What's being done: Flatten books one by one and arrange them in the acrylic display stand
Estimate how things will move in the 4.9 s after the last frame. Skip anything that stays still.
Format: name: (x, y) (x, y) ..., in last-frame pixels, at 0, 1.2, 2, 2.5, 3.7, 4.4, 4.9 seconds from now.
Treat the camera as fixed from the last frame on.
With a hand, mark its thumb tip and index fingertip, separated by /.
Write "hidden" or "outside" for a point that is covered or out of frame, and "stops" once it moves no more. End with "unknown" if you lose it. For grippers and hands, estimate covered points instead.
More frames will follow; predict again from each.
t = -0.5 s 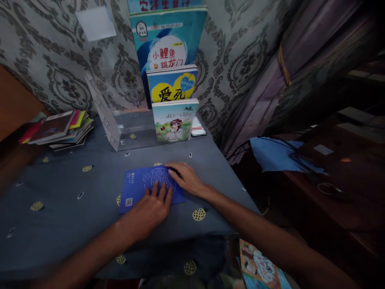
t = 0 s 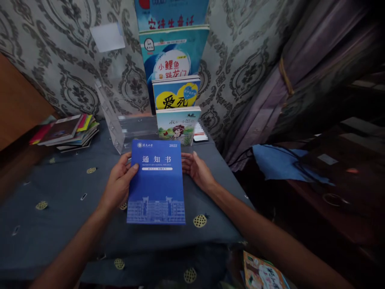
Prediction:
blue booklet with white lettering: (156, 181) (159, 191) (159, 188) (159, 190) (163, 178) (172, 150) (174, 143)
left hand: (141, 163)/(140, 154) (145, 171)/(148, 163) (175, 222)/(187, 208) (164, 204)/(170, 202) (154, 166)/(155, 160) (158, 151)/(161, 143) (161, 146)/(162, 140)
right hand: (191, 149)/(179, 156) (156, 178)/(154, 167) (167, 176)/(162, 166) (168, 203)/(163, 184) (175, 182)/(179, 158) (191, 152)/(185, 153) (191, 146)/(187, 145)

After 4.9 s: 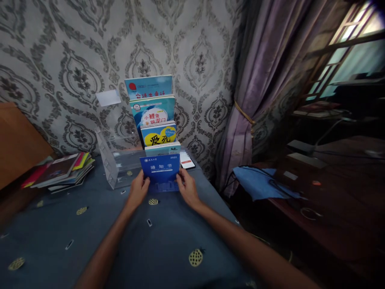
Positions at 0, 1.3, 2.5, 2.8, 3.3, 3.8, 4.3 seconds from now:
blue booklet with white lettering: (162, 174) (162, 156) (163, 160) stops
left hand: (150, 177)/(152, 172) (147, 159)/(148, 160) (148, 164)/(149, 164) stops
right hand: (177, 175)/(174, 175) (178, 155)/(174, 156) (179, 160)/(177, 160) (180, 162)/(177, 162) (179, 162)/(177, 162) (180, 161)/(177, 157) (180, 162)/(177, 156)

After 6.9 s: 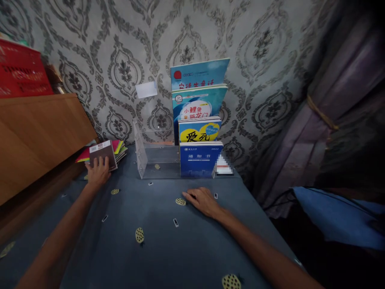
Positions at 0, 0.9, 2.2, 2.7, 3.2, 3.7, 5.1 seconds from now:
paperback with blue illustrated front and brown back: (103, 157) (113, 195) (174, 220) (193, 235) (191, 231) (192, 231) (194, 234)
left hand: (108, 171)/(108, 159) (123, 189)/(120, 188) (154, 202)/(150, 201) (180, 196)/(182, 195) (169, 190)/(173, 188) (159, 203)/(170, 201) (190, 198)/(199, 196)
right hand: (182, 192)/(192, 204) (182, 193)/(191, 205) (189, 190)/(192, 200) (194, 196)/(193, 201) (196, 197)/(198, 203) (201, 188)/(198, 190) (203, 186)/(199, 189)

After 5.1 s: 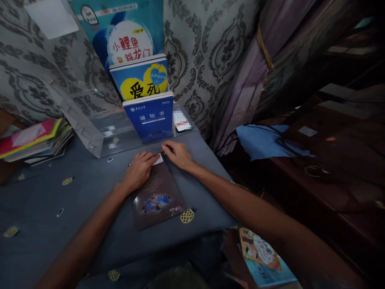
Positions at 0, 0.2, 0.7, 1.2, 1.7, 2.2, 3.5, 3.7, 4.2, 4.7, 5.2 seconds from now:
left hand: (152, 162)/(161, 157) (152, 162)/(161, 156) (151, 163)/(163, 156) (150, 163)/(162, 159) (151, 163)/(161, 160) (153, 167)/(164, 165) (155, 177)/(167, 174) (157, 181)/(169, 180) (162, 188)/(174, 187) (165, 204)/(179, 202) (167, 228)/(185, 218)
right hand: (162, 146)/(160, 151) (161, 148)/(159, 151) (161, 149)/(159, 154) (166, 161)/(156, 157) (166, 167)/(156, 158) (167, 170)/(158, 162) (170, 179)/(163, 172) (172, 183)/(163, 178) (178, 197)/(168, 189) (185, 212)/(173, 204) (190, 226)/(176, 217)

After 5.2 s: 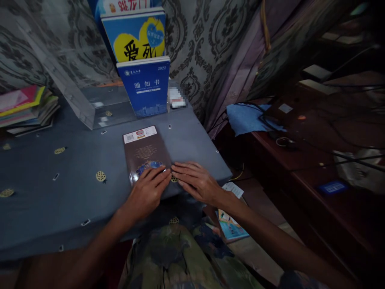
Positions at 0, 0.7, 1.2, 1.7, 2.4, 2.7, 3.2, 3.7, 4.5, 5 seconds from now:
paperback with blue illustrated front and brown back: (147, 155) (144, 154) (144, 156) (145, 171) (145, 175) (137, 155) (137, 140) (146, 148) stops
left hand: (160, 184)/(175, 176) (140, 196)/(154, 181) (129, 200)/(137, 184) (136, 212)/(139, 201) (129, 205)/(138, 190) (111, 167)/(119, 156) (111, 118)/(120, 122) (125, 134)/(128, 131) (130, 134)/(135, 127) (130, 134)/(135, 128)
right hand: (180, 182)/(168, 175) (178, 181)/(167, 174) (169, 183)/(160, 174) (171, 200)/(160, 185) (175, 187)/(162, 180) (162, 155)/(155, 145) (150, 122)/(153, 130) (161, 132)/(158, 133) (132, 141)/(130, 130) (140, 139)/(138, 128)

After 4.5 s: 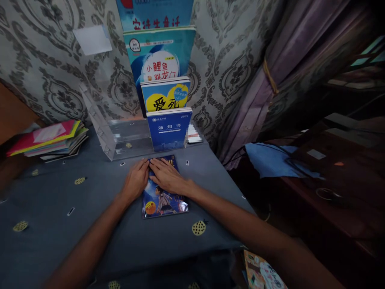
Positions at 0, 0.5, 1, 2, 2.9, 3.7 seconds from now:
left hand: (147, 168)/(152, 162) (147, 169)/(152, 162) (159, 166)/(164, 160) (170, 163)/(175, 157) (173, 174)/(178, 167) (176, 188)/(181, 182)
right hand: (149, 177)/(148, 164) (157, 175)/(155, 163) (170, 170)/(168, 160) (175, 166)/(172, 157) (179, 175)/(173, 167) (182, 188)/(174, 180)

